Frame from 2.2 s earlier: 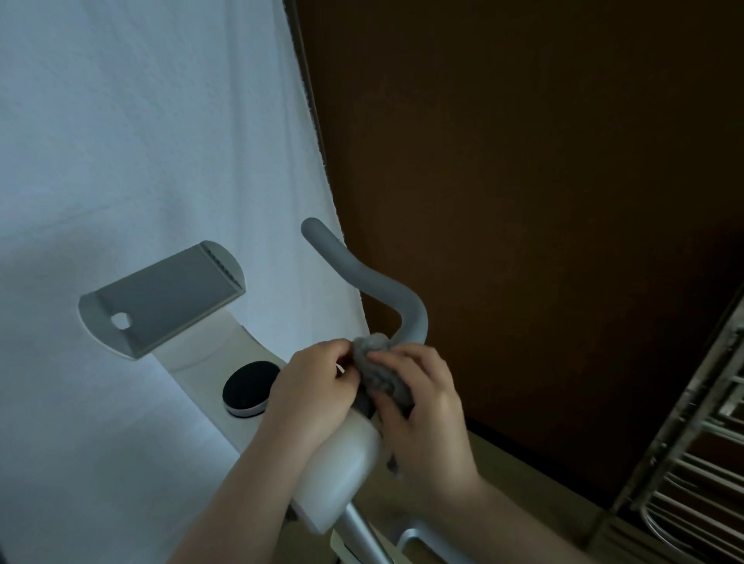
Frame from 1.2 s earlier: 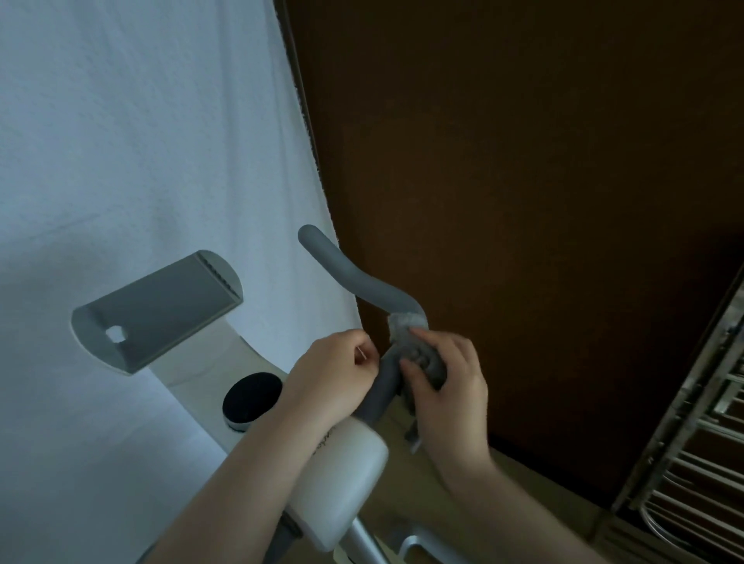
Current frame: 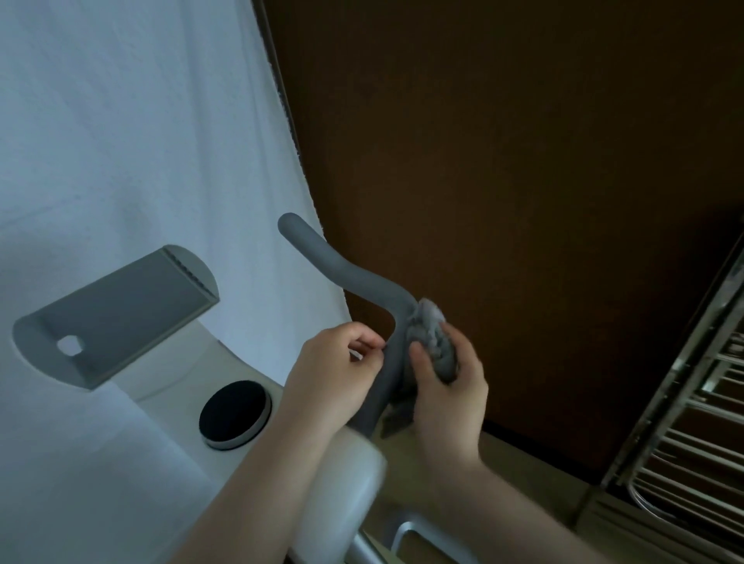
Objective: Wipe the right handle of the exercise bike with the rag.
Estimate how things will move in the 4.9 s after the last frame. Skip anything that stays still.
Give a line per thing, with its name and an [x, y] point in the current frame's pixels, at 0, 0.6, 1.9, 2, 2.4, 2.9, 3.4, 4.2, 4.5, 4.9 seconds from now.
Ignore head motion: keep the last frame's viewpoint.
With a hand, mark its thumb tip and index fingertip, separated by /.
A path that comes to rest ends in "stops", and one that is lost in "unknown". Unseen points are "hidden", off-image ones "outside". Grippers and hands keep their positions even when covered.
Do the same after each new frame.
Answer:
gray rag: [430, 342] [427, 295] [414, 287] [418, 295] [426, 298] [423, 307] [425, 304] [346, 265] [345, 269] [377, 270]
left hand: [382, 343]/[389, 341] [398, 337]/[395, 333] [412, 329]/[405, 320] [411, 327]/[405, 319] [418, 341]/[407, 320] [386, 341]/[398, 332] [409, 327]/[406, 310] [409, 326]/[403, 302] [410, 327]/[405, 309] [410, 328]/[404, 313]
right hand: [416, 342]/[437, 317] [419, 288]/[429, 268] [410, 293]/[403, 270] [413, 298]/[408, 272] [418, 311]/[417, 283] [418, 320]/[413, 287] [420, 302]/[420, 280] [351, 271]/[331, 259] [350, 278]/[331, 266] [374, 278]/[361, 262]

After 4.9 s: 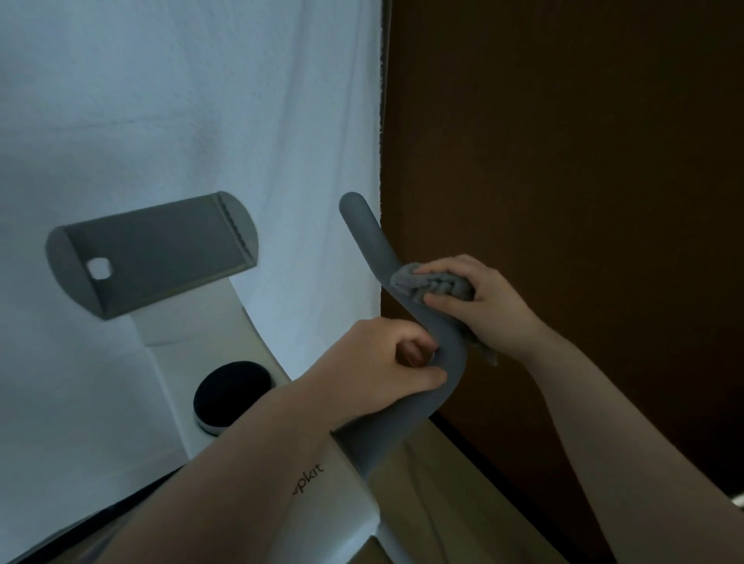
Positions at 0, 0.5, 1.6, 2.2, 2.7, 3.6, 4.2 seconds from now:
gray rag: [430, 286] [462, 333] [455, 341] [469, 328] [428, 296] [399, 249] [366, 217]
left hand: [449, 368]/[445, 346] [449, 369]/[448, 347] [428, 359]/[433, 365] [430, 360]/[436, 367] [448, 369]/[451, 343] [445, 367]/[452, 333] [447, 366]/[452, 334]
right hand: [424, 294]/[414, 272] [468, 313]/[461, 306] [442, 344]/[448, 314] [467, 336]/[491, 297] [436, 307]/[419, 274] [391, 261]/[395, 235] [373, 233]/[364, 199]

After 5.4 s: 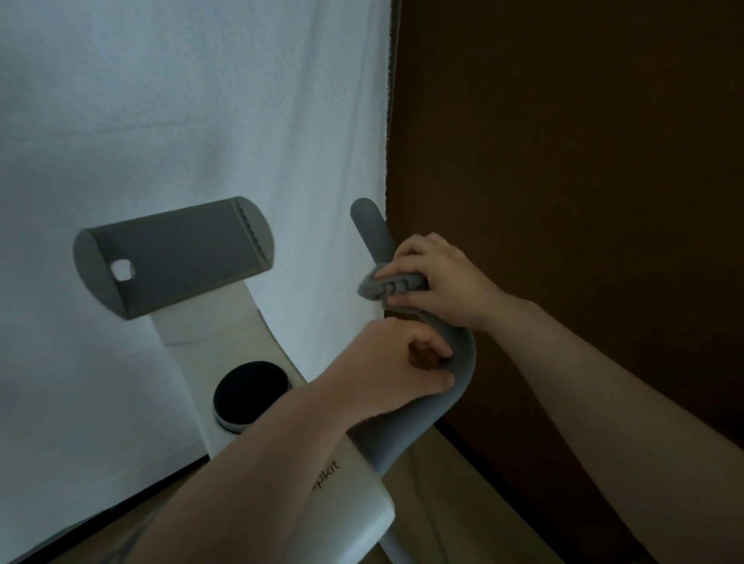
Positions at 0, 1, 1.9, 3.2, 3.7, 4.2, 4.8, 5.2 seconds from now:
gray rag: [389, 284] [462, 348] [402, 442] [460, 413] [479, 365] [471, 353] [463, 331] [456, 317]
left hand: [456, 372]/[459, 349] [422, 434]/[410, 399] [358, 403]/[370, 410] [437, 381]/[441, 373] [438, 378]/[441, 372] [438, 375]/[443, 370] [453, 371]/[450, 363] [454, 370]/[451, 362]
right hand: [386, 301]/[376, 275] [449, 350]/[455, 332] [382, 446]/[394, 412] [449, 403]/[473, 400] [483, 348]/[488, 341] [466, 342]/[476, 329] [451, 335]/[466, 304] [444, 325]/[452, 292]

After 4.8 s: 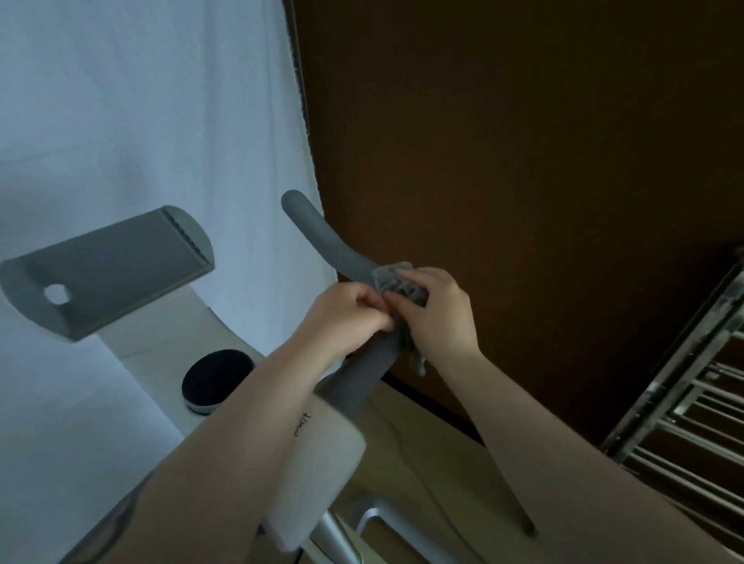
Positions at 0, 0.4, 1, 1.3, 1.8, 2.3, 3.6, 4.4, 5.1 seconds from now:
gray rag: [400, 288] [392, 279] [382, 261] [395, 278] [398, 294] [395, 281] [396, 310] [378, 348] [383, 351]
left hand: [396, 322]/[393, 316] [396, 320]/[393, 315] [396, 321]/[393, 315] [396, 317]/[394, 314] [396, 321]/[394, 317] [392, 323]/[391, 315] [359, 317]/[377, 315] [335, 336]/[356, 335] [358, 331]/[368, 332]
right hand: [390, 294]/[398, 266] [383, 287]/[385, 259] [374, 258]/[369, 260] [390, 276]/[390, 264] [391, 299]/[399, 274] [389, 277]/[386, 266] [387, 316]/[398, 285] [367, 359]/[378, 317] [380, 342]/[392, 314]

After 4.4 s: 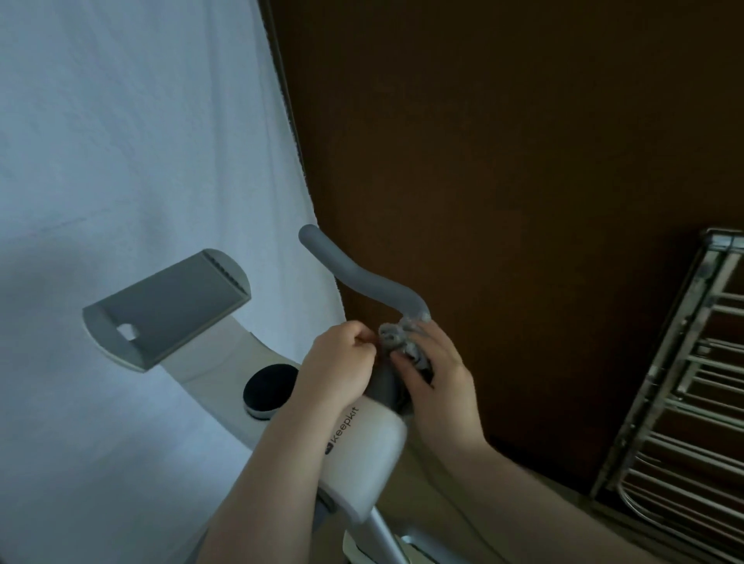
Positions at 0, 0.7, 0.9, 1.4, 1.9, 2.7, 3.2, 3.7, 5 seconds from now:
gray rag: [405, 348] [409, 350] [423, 342] [423, 312] [424, 311] [385, 287] [388, 291] [361, 277] [338, 264]
left hand: [366, 342]/[383, 340] [385, 336]/[393, 336] [400, 341]/[403, 337] [416, 320]/[417, 313] [417, 324]/[414, 316] [416, 331]/[405, 333] [412, 337]/[403, 334] stops
right hand: [396, 358]/[401, 321] [407, 341]/[412, 318] [420, 339]/[427, 308] [423, 306]/[423, 284] [419, 310]/[409, 287] [379, 286]/[368, 272] [383, 297]/[369, 272] [360, 276]/[347, 259] [340, 266]/[328, 236]

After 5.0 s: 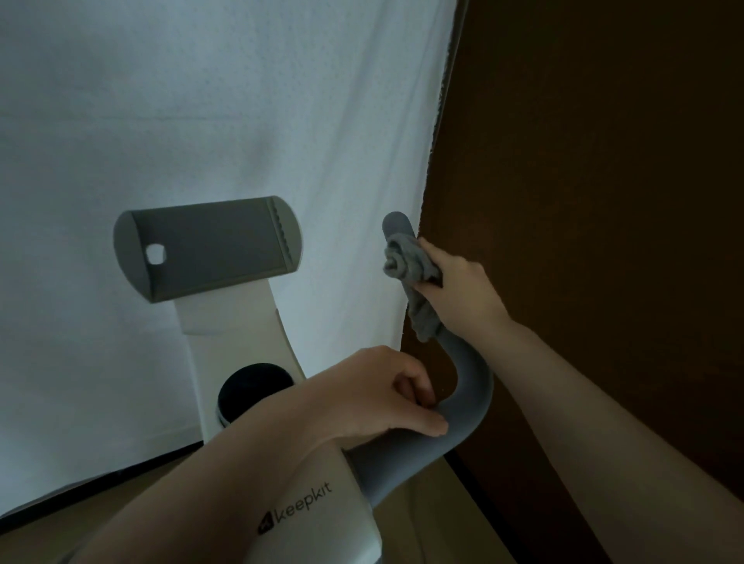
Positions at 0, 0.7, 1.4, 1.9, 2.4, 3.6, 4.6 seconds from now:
gray rag: [412, 272] [413, 262] [417, 273] [401, 240] [395, 230] [430, 285] [408, 255]
right hand: [413, 277]/[417, 234] [396, 269]/[410, 250] [412, 266]/[414, 242] [399, 236]/[405, 208] [383, 225]/[394, 196] [429, 278]/[426, 254] [403, 253]/[390, 230]

